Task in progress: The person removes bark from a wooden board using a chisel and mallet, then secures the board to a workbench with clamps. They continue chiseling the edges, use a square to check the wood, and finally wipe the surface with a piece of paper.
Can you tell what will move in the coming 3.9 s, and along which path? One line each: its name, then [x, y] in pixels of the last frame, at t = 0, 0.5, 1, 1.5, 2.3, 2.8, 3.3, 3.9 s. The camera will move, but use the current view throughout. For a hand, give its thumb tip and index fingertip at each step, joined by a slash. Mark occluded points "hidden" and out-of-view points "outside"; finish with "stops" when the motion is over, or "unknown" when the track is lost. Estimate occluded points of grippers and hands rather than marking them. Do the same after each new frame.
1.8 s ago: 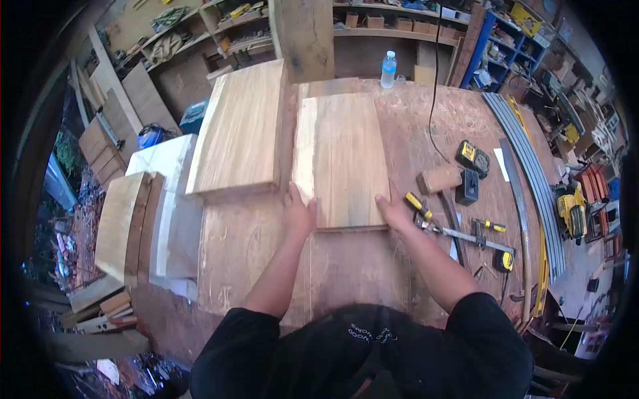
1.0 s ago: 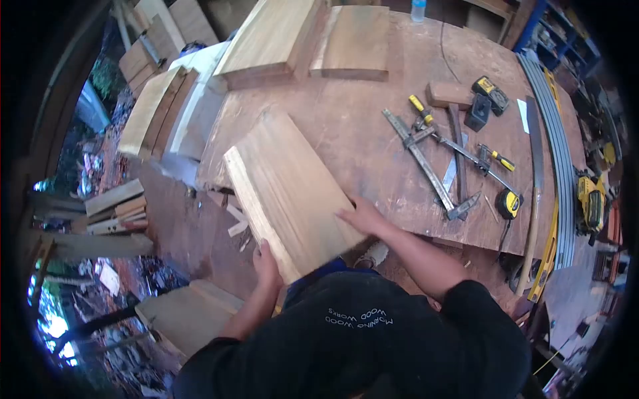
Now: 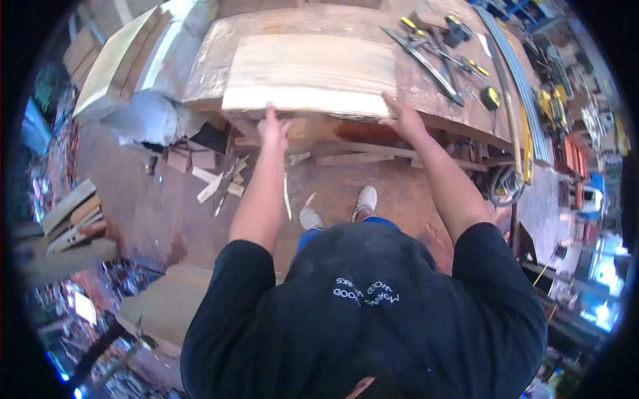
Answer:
wooden board with pale edge: [312, 75] [325, 76] [325, 68] [326, 66] [322, 73] [317, 73] [297, 48] [312, 23]
left hand: [270, 103]/[276, 110] [336, 114]/[332, 121] [353, 103]/[348, 109] [357, 105]/[348, 109] [352, 107]/[346, 112] [237, 119]/[234, 122] [198, 48]/[196, 50] outside
right hand: [382, 121]/[386, 93] [416, 151]/[415, 138] [478, 90]/[477, 87] [461, 74]/[463, 69] [446, 80]/[446, 81] [394, 116]/[381, 96] [410, 78]/[396, 48] [402, 9]/[405, 13]

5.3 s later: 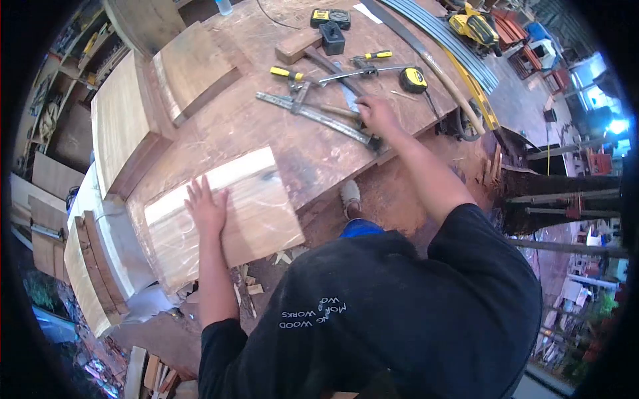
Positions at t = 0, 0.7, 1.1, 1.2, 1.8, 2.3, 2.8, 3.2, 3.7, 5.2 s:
wooden board with pale edge: [228, 214] [222, 227] [215, 220] stops
long chisel with wooden handle: [334, 110] [367, 63] [328, 33] [326, 24] [250, 71] [237, 79] [236, 79] [235, 80] [235, 83] [227, 93]
wooden mallet: [313, 54] [313, 54] [313, 54] [313, 54] [313, 54] [313, 54] [313, 54] [313, 54] [313, 54] [306, 26]
left hand: [224, 191]/[203, 176] [269, 172]/[253, 162] [267, 173]/[255, 164] [265, 172]/[253, 164] [247, 130]/[245, 119] [255, 130]/[251, 126] [257, 128]/[252, 124] [258, 128]/[252, 123] [258, 132]/[252, 127] [238, 80]/[234, 74]
right hand: [359, 106]/[358, 100] [392, 69]/[377, 63] [332, 15]/[341, 13] outside [238, 31]/[256, 36] [225, 44]/[222, 44] [223, 42]/[217, 43] [223, 42]/[218, 43] [218, 45]/[214, 45] [325, 44]/[325, 40]

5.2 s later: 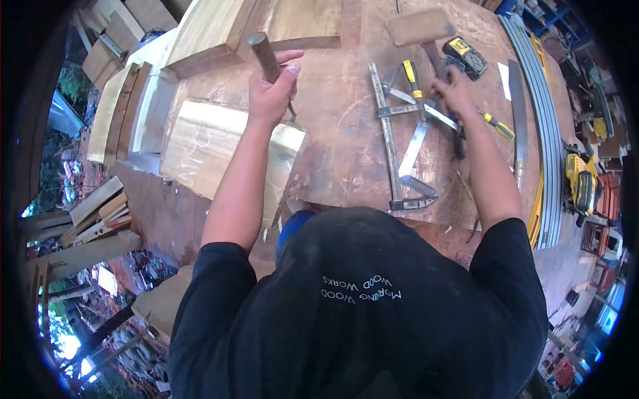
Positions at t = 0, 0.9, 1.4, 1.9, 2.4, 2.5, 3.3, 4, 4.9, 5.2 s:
long chisel with wooden handle: [274, 75] [273, 70] [277, 79] [264, 78] [266, 139] [244, 153] [239, 154] [192, 105] [229, 69] [236, 66]
wooden mallet: [430, 48] [379, 3] [263, 12] [365, 11] [391, 85] [392, 89] [353, 95] stops
left hand: [296, 66]/[300, 56] [291, 65]/[298, 58] [295, 77]/[302, 70] [268, 58]/[274, 50] [281, 120]/[281, 105] [264, 136]/[264, 127] [255, 137]/[255, 125] [206, 79]/[201, 64] [244, 54]/[242, 42] [255, 52]/[252, 40]
right hand: [432, 80]/[436, 75] outside [340, 16]/[363, 1] [387, 52]/[396, 46] [397, 117]/[398, 109] [398, 123]/[399, 114] [310, 122]/[317, 113] [315, 116]/[314, 111] [339, 125]/[340, 114] [355, 120]/[361, 105]

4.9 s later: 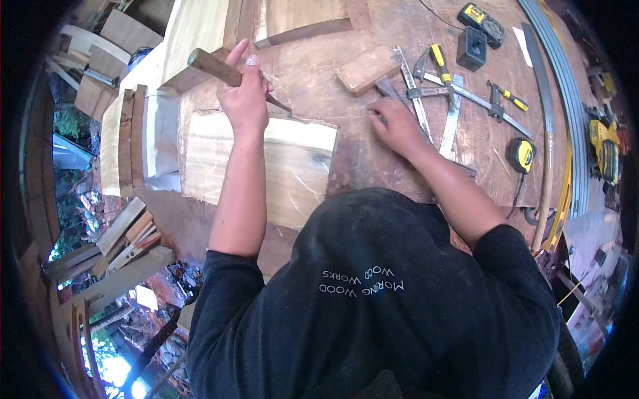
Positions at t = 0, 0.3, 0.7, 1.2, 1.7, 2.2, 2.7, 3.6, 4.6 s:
long chisel with wooden handle: [240, 80] [248, 75] [254, 75] [250, 88] [257, 115] [254, 139] [255, 136] [255, 136] [248, 139]
wooden mallet: [378, 80] [380, 80] [371, 21] [159, 35] [285, 3] [393, 43] [398, 41] stops
large bar clamp with yellow handle: [418, 104] [418, 104] [418, 104] [418, 104] [418, 104] [418, 104] [426, 123] [449, 113] [378, 134]
left hand: [255, 59]/[247, 45] [267, 55]/[259, 41] [275, 59]/[271, 44] [271, 77]/[273, 64] [274, 100]/[276, 88] [268, 119]/[269, 108] [268, 116]/[268, 106] [270, 117]/[270, 107] [263, 119]/[263, 110]
right hand: [373, 119]/[372, 106] [390, 110]/[393, 94] [381, 63]/[392, 36] outside [339, 18]/outside [403, 60]/[408, 51] [408, 90]/[414, 74] [432, 124]/[427, 103] [363, 140]/[357, 122]

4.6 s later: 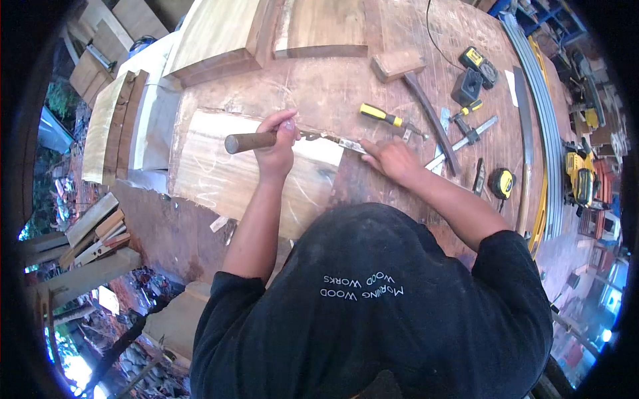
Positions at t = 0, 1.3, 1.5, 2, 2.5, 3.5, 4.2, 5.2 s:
long chisel with wooden handle: [272, 139] [274, 119] [255, 106] [255, 98] [256, 84] [219, 127] [232, 136] [373, 126]
large bar clamp with yellow handle: [394, 152] [394, 157] [399, 158] [387, 156] [386, 155] [350, 135] [348, 144] [468, 119]
long strip of bark: hidden hidden hidden hidden hidden [274, 116] [276, 101] [276, 101]
left hand: [290, 122]/[293, 113] [286, 101]/[288, 89] [277, 88]/[279, 74] [275, 83]/[276, 68] [275, 76]/[277, 63] [230, 108]/[231, 97] [240, 123]/[244, 118] [364, 103]/[366, 98]
right hand: [369, 159]/[365, 142] [391, 175]/[401, 167] [395, 165]/[409, 152] [398, 123]/[397, 132] [399, 123]/[396, 131] [350, 128]/[354, 126] [360, 118]/[360, 124] [485, 96]/[495, 93]

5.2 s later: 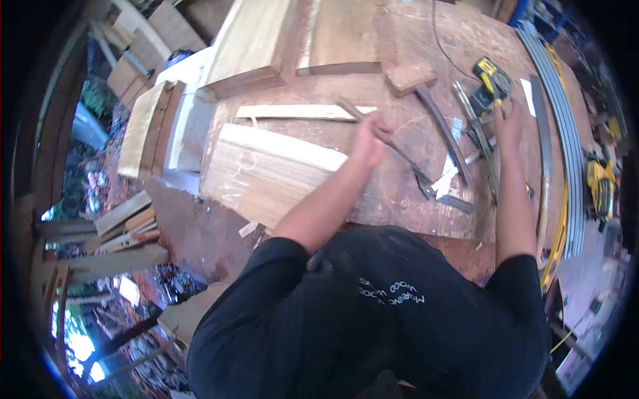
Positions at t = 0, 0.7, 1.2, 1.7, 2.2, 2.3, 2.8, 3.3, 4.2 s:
wooden board with pale edge: [278, 178] [276, 180] [271, 182] [277, 182] [260, 178] [250, 177] [225, 161] [220, 162] [217, 179]
long chisel with wooden handle: [384, 138] [421, 132] stops
long strip of bark: [305, 112] [305, 112] [293, 112] [327, 89] stops
left hand: [373, 115]/[376, 111] [218, 158]/[208, 158] [217, 169]/[211, 170] [216, 169]/[209, 168] [207, 182]/[204, 178] [201, 186]/[197, 183] [181, 176]/[184, 172] [169, 151]/[170, 146] [203, 115]/[203, 100]
right hand: [491, 104]/[502, 100] [292, 153]/[300, 139] [244, 105]/[253, 100] [313, 96]/[313, 74] [328, 163]/[351, 156] [317, 158]/[343, 149] [337, 160]/[345, 131] [326, 150]/[340, 128] [252, 181]/[239, 152]

